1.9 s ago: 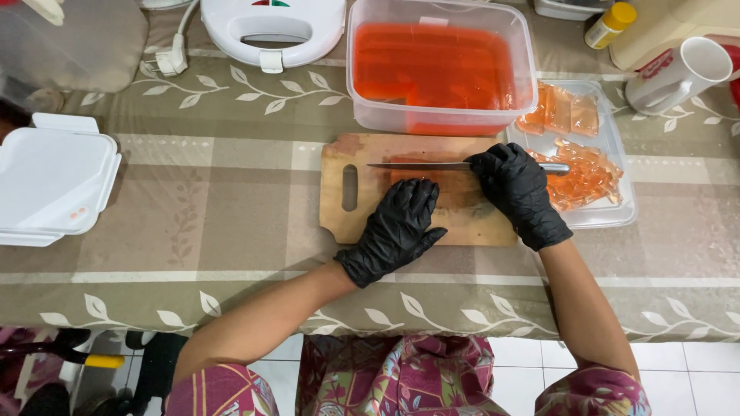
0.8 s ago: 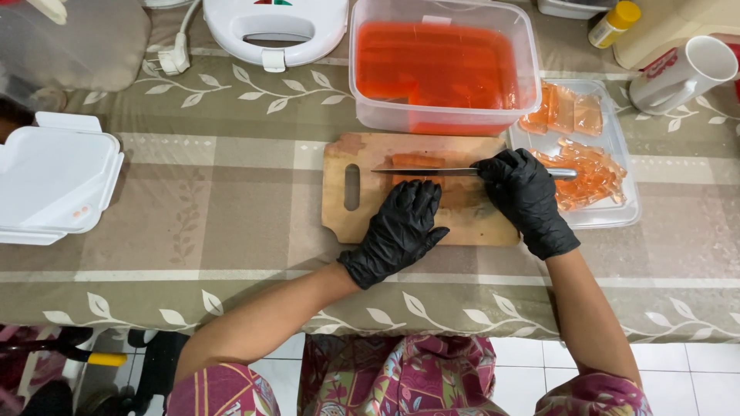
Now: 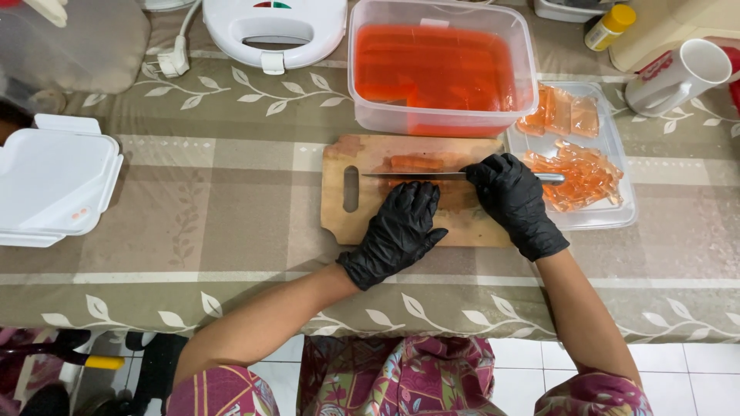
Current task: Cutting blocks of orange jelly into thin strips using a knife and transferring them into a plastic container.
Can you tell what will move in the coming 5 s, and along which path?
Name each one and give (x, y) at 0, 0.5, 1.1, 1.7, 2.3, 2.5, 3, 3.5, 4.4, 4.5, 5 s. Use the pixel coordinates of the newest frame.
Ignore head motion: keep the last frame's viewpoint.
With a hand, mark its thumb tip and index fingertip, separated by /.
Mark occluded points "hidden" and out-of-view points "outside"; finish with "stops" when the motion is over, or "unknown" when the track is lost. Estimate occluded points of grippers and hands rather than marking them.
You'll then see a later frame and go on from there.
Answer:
steel kitchen knife: (461, 176) (465, 177) (473, 174) (465, 183) (458, 184) (450, 185) (468, 185) (469, 182) (440, 208) stops
left hand: (446, 229)/(442, 190) (445, 230)/(441, 191) (444, 232)/(442, 194) (446, 233)/(441, 195) (447, 233)/(442, 194) (448, 230)/(439, 191) (447, 232)/(442, 192) (448, 229)/(447, 197) (420, 174)/(416, 145) (420, 176)/(415, 141) (417, 169)/(412, 135)
right hand: (479, 184)/(473, 177) (482, 182)/(479, 180) (493, 190)/(485, 178) (484, 194)/(481, 188) (471, 189)/(473, 186) (464, 189)/(462, 183) (484, 190)/(483, 187) (486, 191)/(482, 185) (441, 215)/(449, 202) (438, 215)/(448, 202) (448, 218)/(450, 205)

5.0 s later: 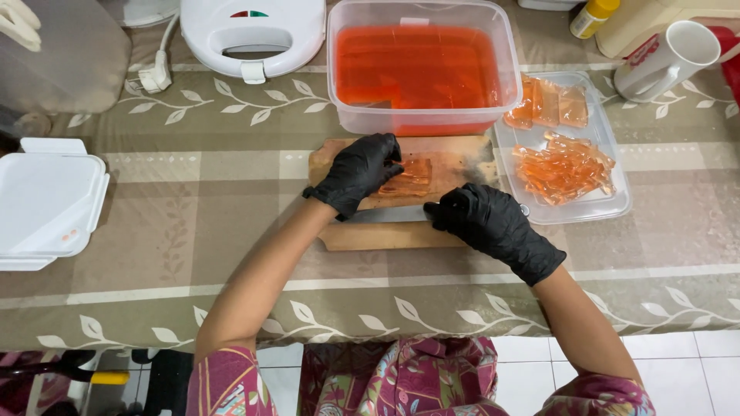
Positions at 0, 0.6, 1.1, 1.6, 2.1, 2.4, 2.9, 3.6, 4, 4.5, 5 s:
thin orange jelly strip: (401, 163) (393, 146) (388, 136) (388, 137) (409, 150) (471, 154) (595, 153) (558, 146) hidden hidden hidden
thin orange jelly strip: hidden hidden (407, 169) (412, 168) (546, 152) (580, 147) (593, 159) (582, 154) hidden hidden hidden
left hand: (404, 169)/(397, 136) (401, 150)/(392, 135) (393, 141)/(385, 126) (392, 141)/(384, 127) (409, 150)/(402, 145) (472, 158)/(467, 150) (589, 157)/(583, 149) (548, 160)/(548, 148) (541, 154)/(541, 144) (412, 175)/(409, 152) (397, 191)/(390, 156)
right hand: (435, 218)/(437, 205) (419, 179)/(417, 157) (409, 166)/(415, 156) (423, 169)/(418, 160) (560, 146)/(554, 135) (600, 145)/(595, 136) (602, 162)/(598, 157) (593, 159)/(596, 148) (597, 155)/(600, 143) (467, 184)/(464, 162) (411, 192)/(411, 171)

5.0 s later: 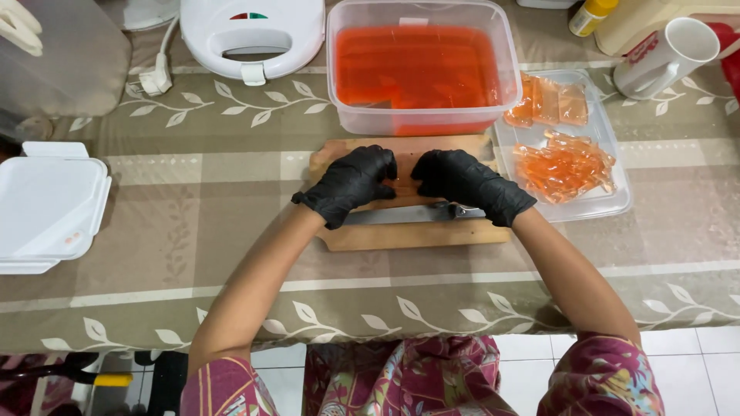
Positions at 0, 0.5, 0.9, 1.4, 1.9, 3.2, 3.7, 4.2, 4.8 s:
sliced orange jelly piece: (404, 186) (404, 186) (402, 191) (416, 181) (539, 163) (576, 161) hidden hidden hidden
orange jelly block: (572, 105) (572, 105) (572, 105) (572, 105) (572, 105) hidden (551, 108) (538, 105) (557, 111)
thin orange jelly strip: hidden (412, 179) (459, 171) (572, 147) (573, 155) hidden hidden hidden hidden
left hand: (400, 189)/(393, 154) (400, 188)/(396, 149) (398, 191)/(392, 156) (402, 167)/(391, 171) (527, 174)/(526, 158) (508, 174)/(503, 164) (474, 154)/(471, 145) (472, 153)/(469, 143) (480, 150)/(481, 131)
right hand: (415, 190)/(415, 169) (424, 183)/(421, 170) (473, 160)/(468, 149) (596, 137)/(592, 131) (586, 160)/(592, 152) (557, 116)/(565, 100) (517, 111)/(541, 96) (533, 100)/(537, 103) (566, 108)/(562, 104)

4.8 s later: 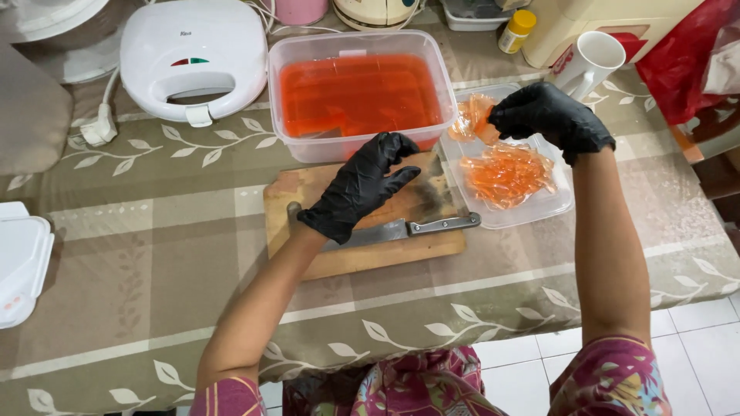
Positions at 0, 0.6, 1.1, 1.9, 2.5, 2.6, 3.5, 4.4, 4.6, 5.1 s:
steel kitchen knife: (391, 231) (391, 231) (391, 231) (391, 231) (391, 231) (391, 231) (387, 229) (401, 183) stops
orange jelly block: (486, 125) (381, 204) (364, 179) (364, 201) (366, 202) (367, 202) (355, 200) stops
left hand: (416, 169)/(415, 151) (373, 212)/(375, 190) (351, 182)/(342, 173) (354, 213)/(341, 188) (356, 207)/(337, 181) (353, 199)/(336, 186) (314, 175)/(308, 159) (397, 245)/(384, 206) stops
right hand: (492, 121)/(491, 118) (391, 196)/(382, 189) (373, 177)/(373, 164) (389, 194)/(378, 182) (388, 192)/(380, 175) (390, 194)/(380, 174) (403, 236)/(391, 219) (411, 179)/(410, 164) (414, 191)/(413, 168) (412, 188)/(413, 164)

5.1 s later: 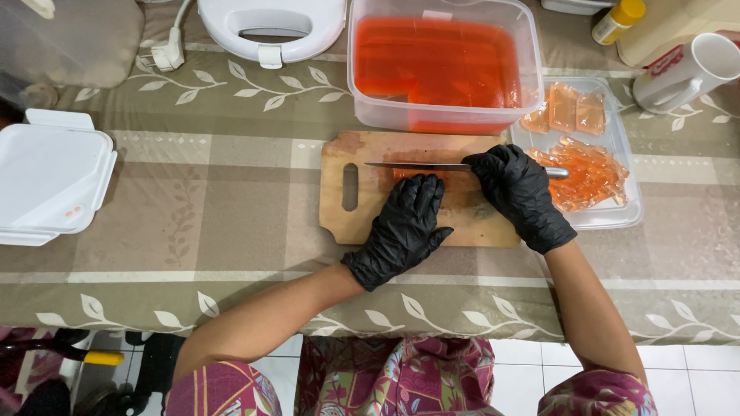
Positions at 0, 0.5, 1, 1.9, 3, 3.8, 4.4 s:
right hand: (474, 172)/(480, 146) (471, 173)/(473, 154) (468, 174)/(470, 156) (474, 178)/(471, 166) (486, 185)/(477, 173) (468, 180)/(464, 174) (489, 188)/(482, 179)

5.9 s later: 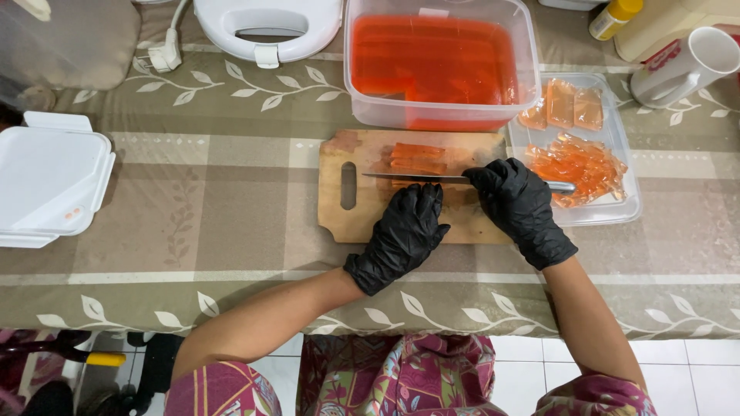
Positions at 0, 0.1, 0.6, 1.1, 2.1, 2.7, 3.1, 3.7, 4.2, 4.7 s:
steel kitchen knife: (466, 180) (466, 180) (462, 178) (454, 179) (463, 203) (441, 209) stops
left hand: (452, 228)/(443, 187) (454, 228)/(441, 185) (453, 226)/(442, 186) (459, 227)/(434, 182) (423, 156)/(425, 123) (425, 169)/(419, 143) (424, 165)/(414, 149) (411, 154)/(399, 143) (398, 158)/(382, 150) (416, 163)/(404, 150)
right hand: (482, 190)/(483, 187) (483, 191)/(483, 187) (475, 189)/(478, 183) (465, 183)/(462, 166) (482, 205)/(477, 201) (450, 215)/(455, 204) (445, 216)/(451, 201) (433, 169)/(439, 150) (423, 175)/(425, 153) (431, 166)/(433, 153)

